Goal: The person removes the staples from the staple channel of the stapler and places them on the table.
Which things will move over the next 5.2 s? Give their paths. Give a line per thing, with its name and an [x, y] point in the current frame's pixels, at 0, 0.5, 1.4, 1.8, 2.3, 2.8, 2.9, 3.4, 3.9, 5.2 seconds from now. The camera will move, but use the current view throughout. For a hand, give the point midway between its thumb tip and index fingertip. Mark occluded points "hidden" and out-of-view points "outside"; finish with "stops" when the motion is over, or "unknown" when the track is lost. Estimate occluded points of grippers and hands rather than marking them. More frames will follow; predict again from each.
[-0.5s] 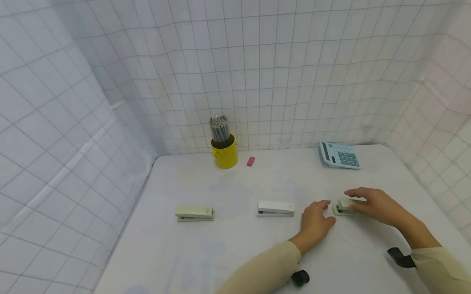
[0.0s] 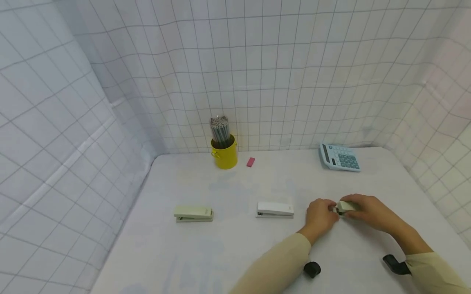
pale green stapler: [345, 207] [345, 208] [361, 212] [366, 212] [370, 213] [369, 213] [364, 213] [397, 211] stops
right hand: [335, 208] [333, 208] [367, 199] [382, 199] [397, 213] [386, 192] [376, 195] [344, 206] [339, 206] [345, 208]

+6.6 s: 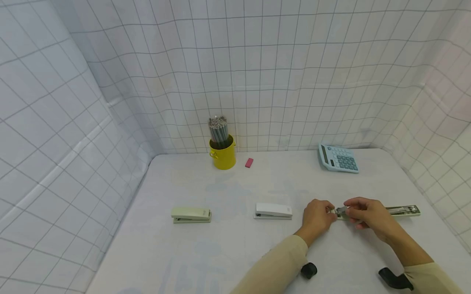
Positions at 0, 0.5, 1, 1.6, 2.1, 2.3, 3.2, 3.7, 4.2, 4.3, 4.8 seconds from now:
pale green stapler: [397, 211] [352, 216] [370, 216] stops
white stapler: [274, 211] [274, 211] [274, 211] [274, 211] [274, 211] [271, 211] [260, 208] [262, 209] [272, 211] [276, 211] [288, 212]
silver strip of staples: [342, 210] [357, 211] [355, 230] stops
left hand: [327, 212] [327, 211] [327, 215] [267, 210] [246, 208] [249, 209] [251, 213] stops
right hand: [336, 207] [351, 210] [351, 227] [351, 228] [294, 201] [269, 197] [249, 210] [249, 208] [271, 198] [279, 199] [311, 207]

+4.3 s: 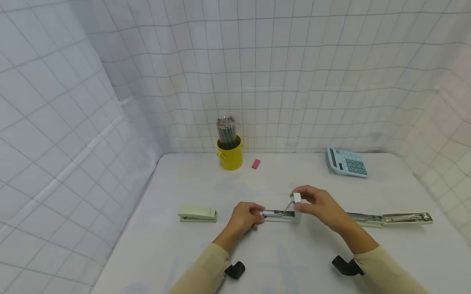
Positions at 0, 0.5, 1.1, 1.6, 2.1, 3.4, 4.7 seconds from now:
white stapler: [283, 213] [295, 214] [291, 215] [313, 212] [315, 212] [313, 212] [286, 216]
right hand: [286, 201] [319, 210] [302, 201] [269, 214] [267, 214] [259, 212] [289, 200]

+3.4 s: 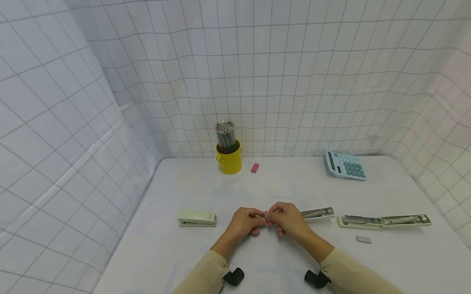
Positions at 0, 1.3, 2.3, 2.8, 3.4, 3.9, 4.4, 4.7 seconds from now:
white stapler: [311, 214] [286, 217] [290, 215] stops
pale green stapler: [197, 218] [197, 218] [197, 218] [197, 218] [188, 217] [185, 216] stops
silver strip of staples: hidden [293, 201] [294, 238] stops
left hand: [260, 218] [259, 219] [185, 213] [159, 216] [175, 215] stops
right hand: [259, 215] [288, 202] [290, 241] [253, 223] [184, 212] [179, 215] stops

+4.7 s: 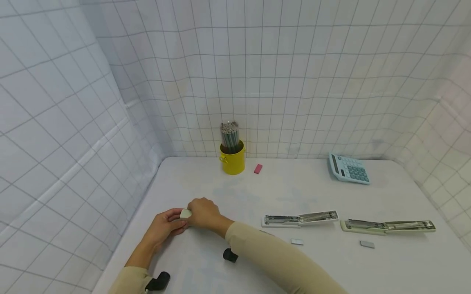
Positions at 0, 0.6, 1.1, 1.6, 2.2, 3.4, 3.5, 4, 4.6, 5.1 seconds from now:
pale green stapler: [185, 214] [186, 213] [187, 213] [185, 214] [186, 214] [196, 214] [198, 215] [213, 218] [215, 219] [195, 219]
right hand: [181, 218] [181, 215] [181, 215] [180, 218] [178, 215] [187, 204] [191, 203] [227, 209] [234, 212] [192, 212]

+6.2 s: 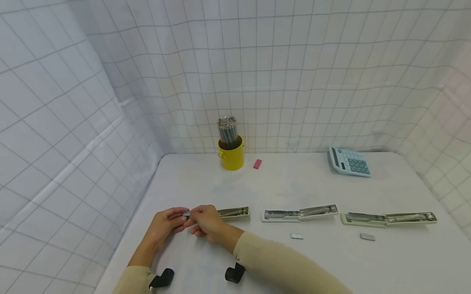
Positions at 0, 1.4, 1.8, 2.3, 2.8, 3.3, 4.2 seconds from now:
pale green stapler: [230, 213] [231, 213] [230, 213] [230, 213] [230, 211] [230, 212] [192, 219]
right hand: [181, 215] [182, 217] [181, 217] [178, 214] [179, 211] [177, 213] [189, 209]

